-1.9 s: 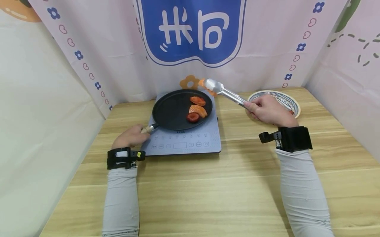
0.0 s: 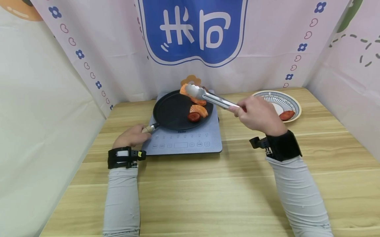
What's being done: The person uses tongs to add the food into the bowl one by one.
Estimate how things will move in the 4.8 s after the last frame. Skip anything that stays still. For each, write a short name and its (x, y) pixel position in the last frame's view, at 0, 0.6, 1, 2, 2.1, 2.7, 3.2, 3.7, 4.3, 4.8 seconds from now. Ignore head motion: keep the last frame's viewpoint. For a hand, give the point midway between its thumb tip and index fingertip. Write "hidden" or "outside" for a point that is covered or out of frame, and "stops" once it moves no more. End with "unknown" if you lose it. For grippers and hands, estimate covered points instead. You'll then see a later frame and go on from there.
metal tongs with red handle: (217, 101) (213, 106) (209, 109) (201, 122) (200, 122) (200, 124) (199, 117) (206, 107) (218, 99) (230, 98)
orange salmon slice: (187, 91) (182, 97) (180, 101) (175, 117) (175, 117) (176, 120) stops
right hand: (228, 113) (223, 118) (220, 120) (208, 129) (208, 129) (207, 131) (208, 127) (215, 119) (229, 112) (237, 109)

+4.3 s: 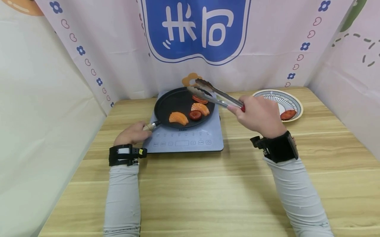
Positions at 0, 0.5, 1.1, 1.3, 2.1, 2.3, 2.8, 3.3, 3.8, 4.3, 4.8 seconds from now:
metal tongs with red handle: (221, 97) (232, 96) (239, 97) (241, 98) (259, 99) (260, 99) (274, 103) (287, 106) (290, 112) (286, 111) (283, 112)
right hand: (231, 111) (240, 108) (244, 108) (248, 109) (263, 111) (265, 111) (276, 115) (293, 119) (299, 124) (292, 122) (288, 122)

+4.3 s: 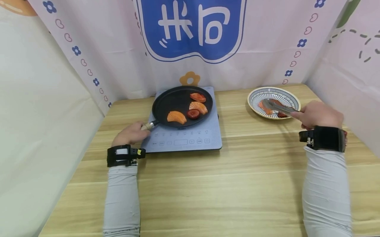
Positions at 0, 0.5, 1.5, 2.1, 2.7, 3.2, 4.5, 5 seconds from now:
metal tongs with red handle: (284, 109) (281, 109) (278, 106) (282, 107) (278, 106) (280, 105) (279, 101) (278, 99)
orange salmon slice: (266, 107) (264, 104) (265, 99) (267, 100) (264, 99) (262, 99) (262, 92) (260, 90)
right hand: (290, 120) (286, 119) (283, 117) (288, 116) (283, 117) (285, 115) (283, 113) (283, 111)

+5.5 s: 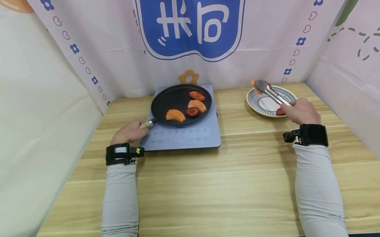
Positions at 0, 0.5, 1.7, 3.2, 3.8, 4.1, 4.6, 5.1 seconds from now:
metal tongs with red handle: (275, 97) (273, 94) (265, 94) (259, 90) (255, 89) (252, 88) (249, 89) (246, 87)
orange salmon slice: (256, 86) (254, 84) (245, 80) (238, 76) (233, 75) (230, 75) (227, 74) (223, 73)
right hand: (279, 108) (274, 107) (264, 107) (260, 103) (256, 102) (255, 102) (252, 103) (250, 103)

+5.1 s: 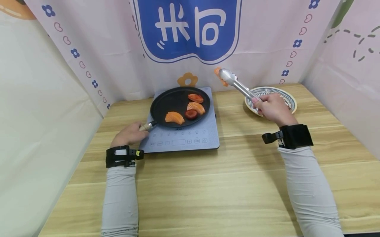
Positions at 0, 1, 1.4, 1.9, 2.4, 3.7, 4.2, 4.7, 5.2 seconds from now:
metal tongs with red handle: (243, 89) (227, 85) (221, 86) (213, 92) (208, 95) (198, 107) (197, 110) stops
orange salmon slice: (220, 76) (204, 70) (197, 72) (188, 79) (183, 83) (175, 98) (175, 102) (175, 105) (175, 108)
right hand: (247, 104) (232, 100) (227, 102) (219, 107) (217, 110) (205, 117) (204, 119) stops

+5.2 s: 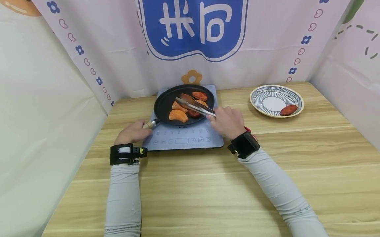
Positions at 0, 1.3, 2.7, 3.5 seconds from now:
metal tongs with red handle: (200, 108) (204, 102) (237, 91) (263, 90)
right hand: (207, 119) (212, 115) (246, 105) (270, 106)

